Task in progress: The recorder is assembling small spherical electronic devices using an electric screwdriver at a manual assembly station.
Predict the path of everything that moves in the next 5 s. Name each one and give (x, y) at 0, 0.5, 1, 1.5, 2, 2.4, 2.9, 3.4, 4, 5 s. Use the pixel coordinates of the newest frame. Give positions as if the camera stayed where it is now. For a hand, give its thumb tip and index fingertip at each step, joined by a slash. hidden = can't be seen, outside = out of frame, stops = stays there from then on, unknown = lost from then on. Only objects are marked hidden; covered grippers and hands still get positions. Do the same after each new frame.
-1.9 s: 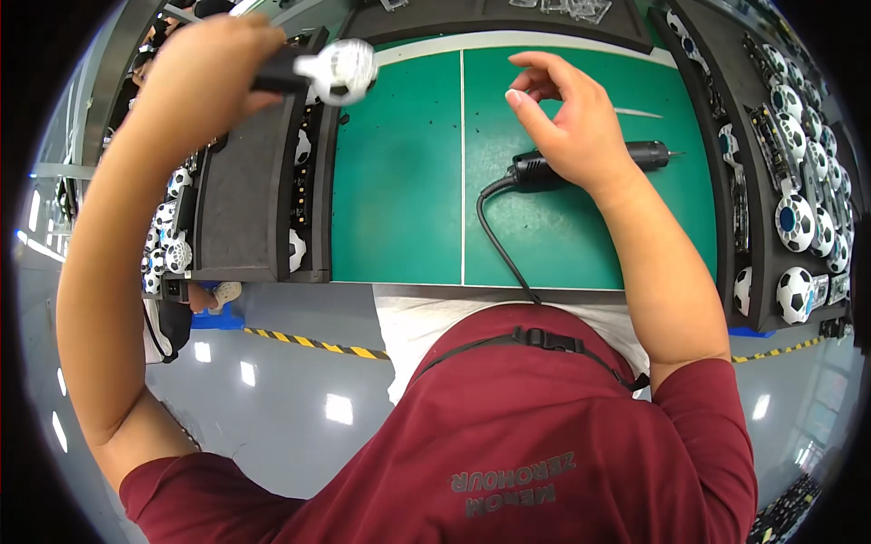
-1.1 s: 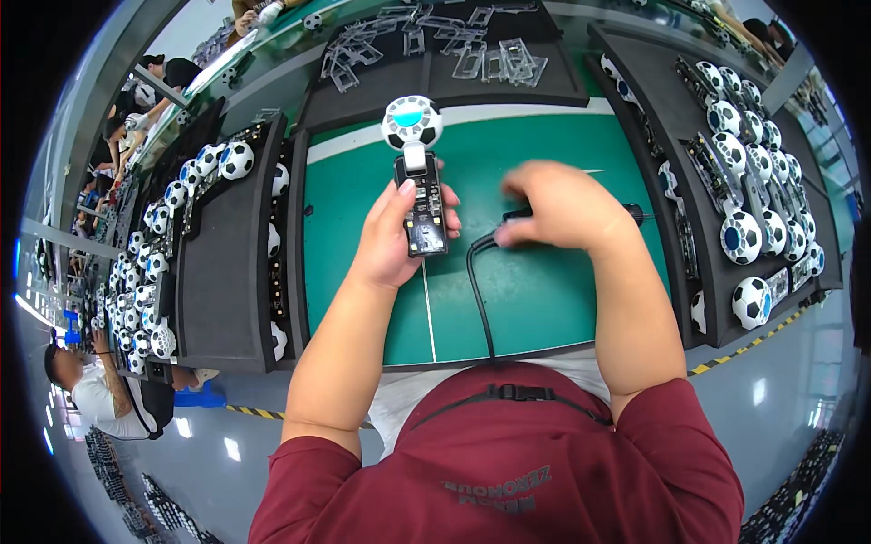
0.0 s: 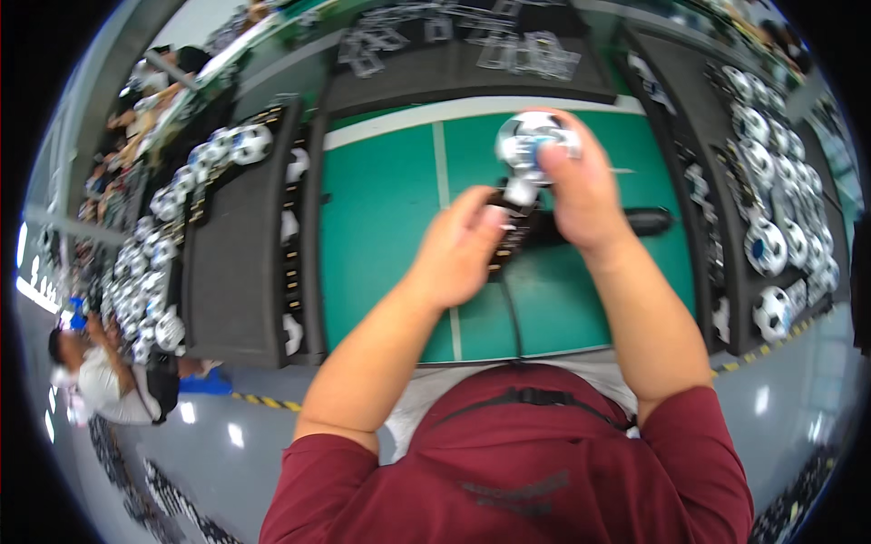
soccer-ball device with black handle: (520, 194) (552, 186) (548, 191) (520, 198) (533, 208) (532, 203) (539, 210) (542, 212) (548, 199) (536, 174)
left hand: (504, 214)/(511, 206) (522, 220)/(529, 213) (510, 219)/(520, 204) (515, 225)/(511, 214) (534, 229)/(522, 223) (528, 228)/(515, 220) (520, 228)/(513, 233) (518, 225)/(513, 229) (514, 224)/(522, 218) (509, 212)/(508, 189)
right hand: (545, 147)/(526, 117) (591, 133)/(558, 117) (574, 147)/(562, 115) (532, 161)/(533, 127) (545, 182)/(547, 133) (548, 172)/(544, 130) (574, 155)/(545, 129) (572, 157)/(550, 131) (585, 140)/(561, 126) (519, 172)/(542, 117)

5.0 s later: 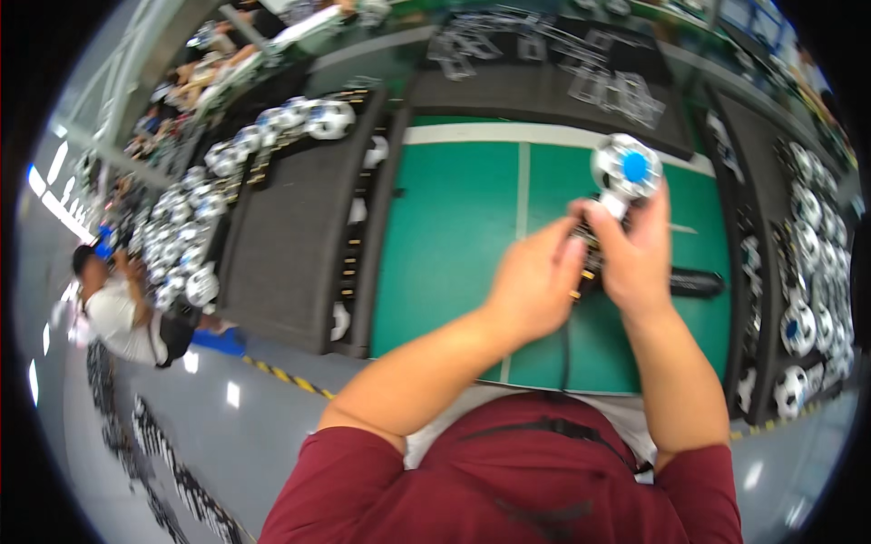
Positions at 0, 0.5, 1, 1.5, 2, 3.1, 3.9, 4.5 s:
soccer-ball device with black handle: (608, 215) (610, 212) (520, 246) (518, 315) (548, 314) (546, 305) (542, 309) (545, 301)
black corded electric screwdriver: (674, 282) (674, 282) (655, 271) (765, 255) (726, 180) (589, 202) (605, 297) (558, 267)
left hand: (576, 247)/(577, 223) (575, 244)/(578, 222) (518, 301)/(494, 254) (495, 339)/(497, 296) (510, 340)/(512, 295) (506, 301)/(502, 269) (509, 313)/(508, 284) (502, 319)/(503, 285)
right hand: (594, 211)/(622, 160) (596, 213)/(635, 152) (660, 276)/(659, 219) (790, 257)/(760, 180) (835, 217)/(716, 100) (745, 209)/(549, 138) (768, 340)/(531, 203) (637, 266)/(513, 202)

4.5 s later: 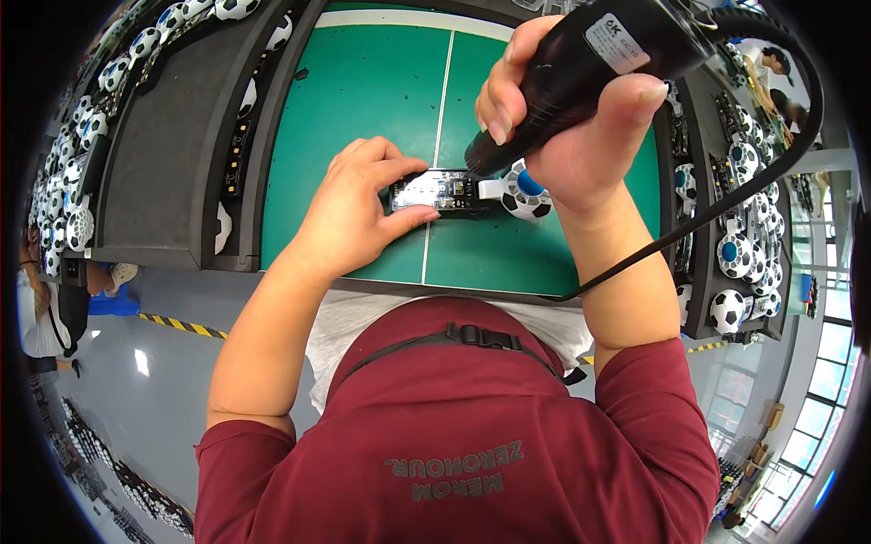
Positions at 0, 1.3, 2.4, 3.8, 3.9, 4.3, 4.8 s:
soccer-ball device with black handle: (471, 192) (466, 193) (467, 204) (465, 210) (465, 213) (424, 179) (426, 176)
black corded electric screwdriver: (578, 75) (597, 113) (590, 155) (592, 166) (600, 169) (605, 185) (579, 176)
left hand: (419, 211)/(421, 172) (423, 188)/(420, 162) (419, 195)/(412, 190) (426, 203)/(418, 197) (426, 204)/(417, 198) (426, 206)/(415, 200) (421, 213)/(419, 197)
right hand: (677, 95)/(473, 44) (788, 248)/(584, 15) (766, 336)/(527, 75) (757, 307)/(523, 72) (766, 318)/(541, 73) (755, 347)/(543, 111) (735, 306)/(500, 99)

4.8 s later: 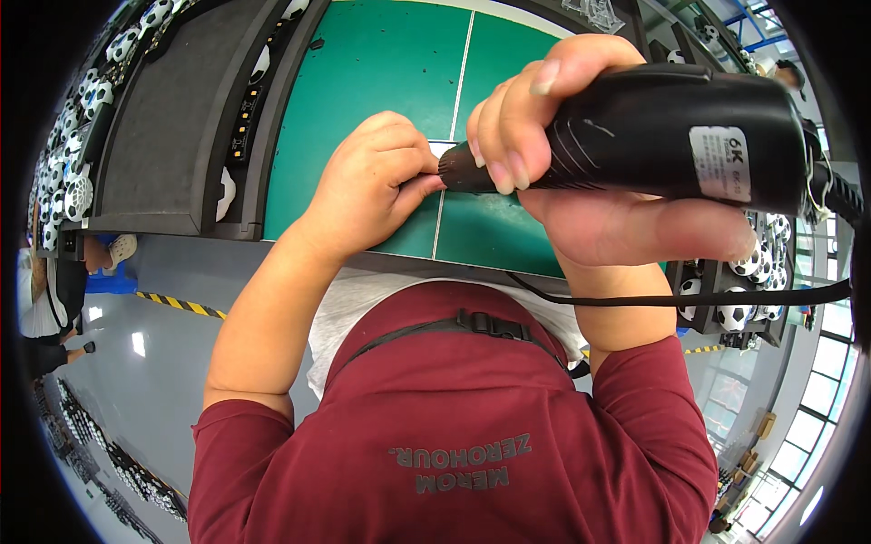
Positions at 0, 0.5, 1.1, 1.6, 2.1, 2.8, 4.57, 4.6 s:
soccer-ball device with black handle: (442, 150) (476, 167) (474, 168) (477, 169) (475, 166) (488, 167) (480, 170) (480, 171)
black corded electric screwdriver: (626, 136) (646, 126) (631, 130) (637, 140) (636, 132) outside (578, 75) (579, 76)
left hand: (436, 187)/(435, 170) (439, 189)/(445, 144) (441, 189)/(447, 146) (442, 190)/(447, 146) (439, 190)/(447, 144) (449, 191)/(448, 142) (421, 159)/(412, 156) (421, 160)/(412, 156)
right hand: (760, 289)/(547, 55) (781, 210)/(529, 54) (775, 287)/(538, 73) (769, 302)/(574, 78) (755, 265)/(570, 99) outside (760, 180)/(497, 14) (757, 179)/(499, 15)

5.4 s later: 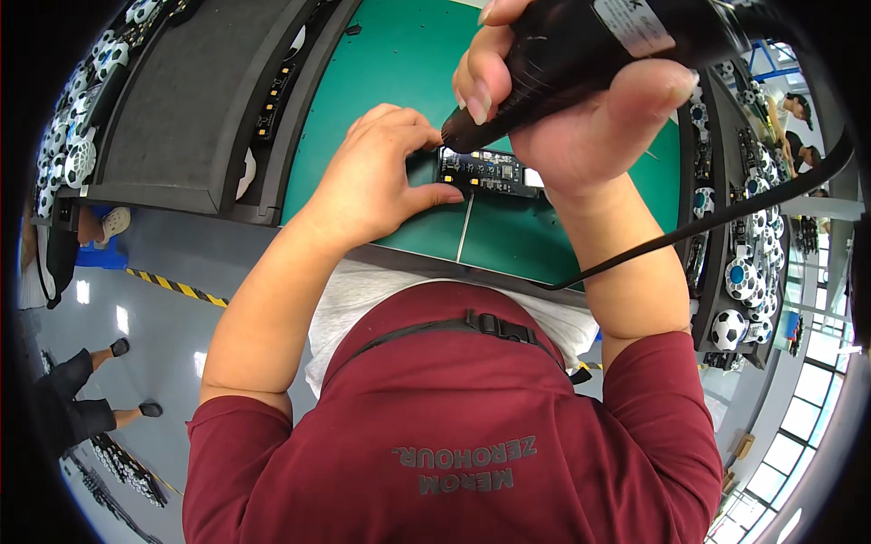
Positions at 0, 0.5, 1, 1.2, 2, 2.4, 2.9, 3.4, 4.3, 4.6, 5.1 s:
soccer-ball device with black handle: (512, 175) (515, 174) (516, 171) (519, 175) (509, 179) (508, 189) (500, 192) (514, 176) (483, 35) (476, 33) (499, 42)
black corded electric screwdriver: (578, 57) (525, 32) outside outside (617, 92) (599, 107) (590, 118) (686, 107) (614, 194) stops
clear plastic cover: hidden hidden hidden hidden hidden hidden hidden hidden (617, 30) (608, 5) (510, 69)
left hand: (444, 191)/(439, 150) (444, 189)/(436, 150) (446, 186)/(441, 141) (452, 172)/(440, 128) (437, 163)/(435, 144) (450, 193)/(458, 148) (452, 188)/(454, 151) (448, 184)/(448, 152) (475, 31)/(491, 48) (511, 48)/(503, 46) (514, 58)/(517, 44)
right hand: (719, 83)/(451, 9) (672, 9)/outside outside outside (772, 187)/(566, 11) (749, 193)/(513, 72) (728, 240)/(483, 87) (785, 173)/(566, 29) (613, 38)/(623, 41) (638, 24)/(637, 36) (547, 37)/(560, 15)

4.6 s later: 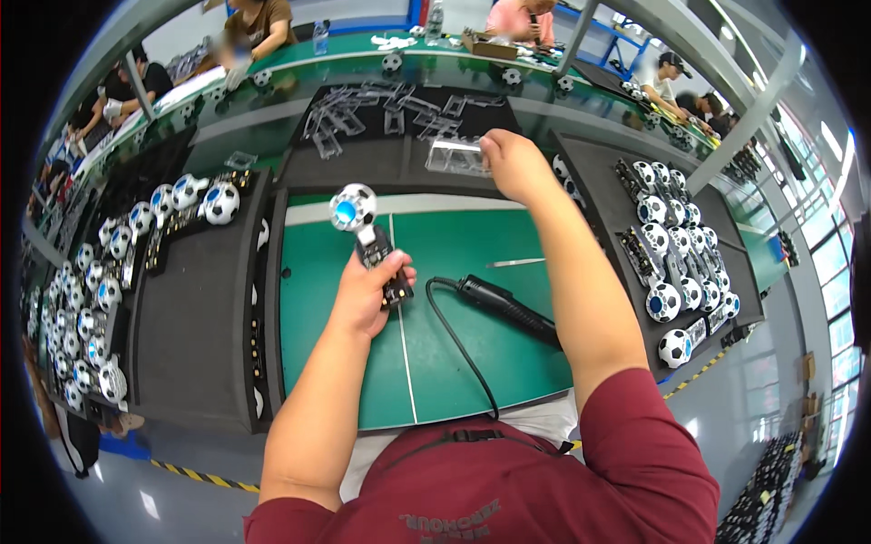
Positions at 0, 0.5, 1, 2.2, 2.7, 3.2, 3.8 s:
soccer-ball device with black handle: (372, 246) (387, 251) (371, 236) (393, 281) (659, 180) hidden hidden
clear plastic cover: (457, 156) (400, 275) (393, 256) (406, 295) (662, 161) hidden hidden
left hand: (398, 250)/(395, 244) (400, 263)/(401, 243) (379, 250)/(375, 222) (370, 280)/(388, 242) (423, 297)/(426, 285) (429, 302)/(428, 285) (201, 227)/(202, 195)
right hand: (485, 159)/(490, 169) (410, 244)/(412, 221) (404, 301)/(403, 251) (444, 320)/(446, 284) (661, 150)/(676, 161) (624, 181)/(630, 183) (562, 338)/(553, 301)

